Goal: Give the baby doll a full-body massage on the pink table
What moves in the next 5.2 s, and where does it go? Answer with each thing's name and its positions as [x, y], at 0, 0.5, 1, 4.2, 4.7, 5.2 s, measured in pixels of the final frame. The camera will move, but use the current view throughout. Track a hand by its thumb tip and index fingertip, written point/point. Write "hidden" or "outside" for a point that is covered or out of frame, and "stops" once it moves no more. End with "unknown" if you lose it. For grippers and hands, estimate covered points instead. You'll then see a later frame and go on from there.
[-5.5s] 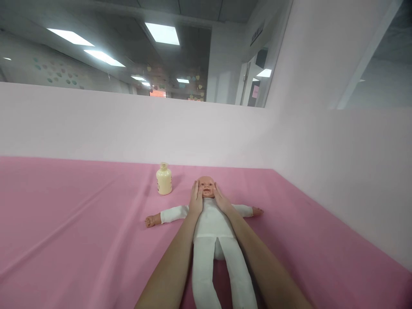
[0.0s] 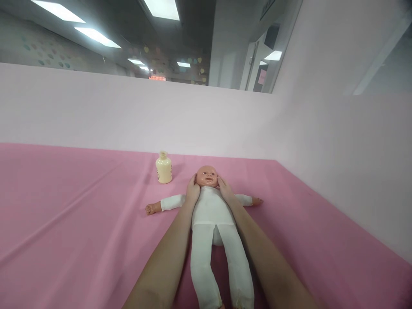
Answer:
left hand: [199, 181]/[198, 173] [209, 181]/[197, 172] [207, 178]/[198, 172] [209, 183]/[199, 171] unknown
right hand: [217, 177]/[214, 174] [213, 180]/[214, 174] [214, 179]/[213, 174] [212, 184]/[216, 172] [216, 183]/[215, 173] [217, 181]/[215, 172]

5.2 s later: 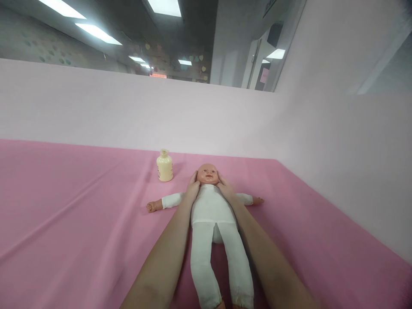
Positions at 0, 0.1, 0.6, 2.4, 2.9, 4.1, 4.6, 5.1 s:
left hand: [202, 182]/[198, 169] [203, 183]/[198, 169] [202, 184]/[198, 169] [211, 183]/[199, 169] [205, 181]/[200, 169] [208, 182]/[200, 170] [207, 176]/[200, 169] [206, 176]/[199, 170]

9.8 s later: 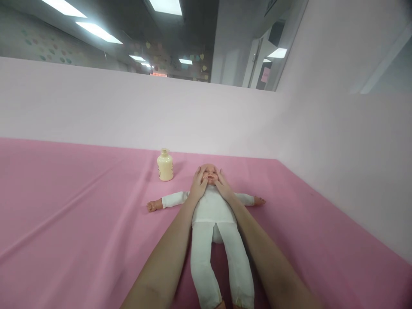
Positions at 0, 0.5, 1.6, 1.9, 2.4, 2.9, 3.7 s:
left hand: [206, 178]/[206, 167] [208, 175]/[203, 166] [206, 174]/[199, 167] [206, 174]/[202, 166] [203, 174]/[199, 167] [201, 173]/[198, 167] [172, 158]/[175, 152]

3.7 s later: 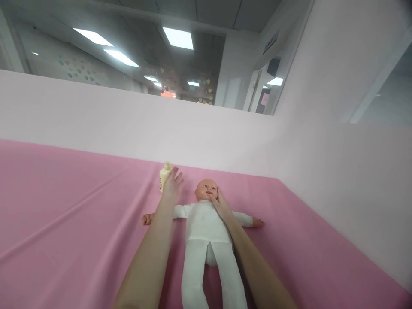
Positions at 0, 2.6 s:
left hand: [174, 171]/[177, 166] [162, 168]/[162, 164]

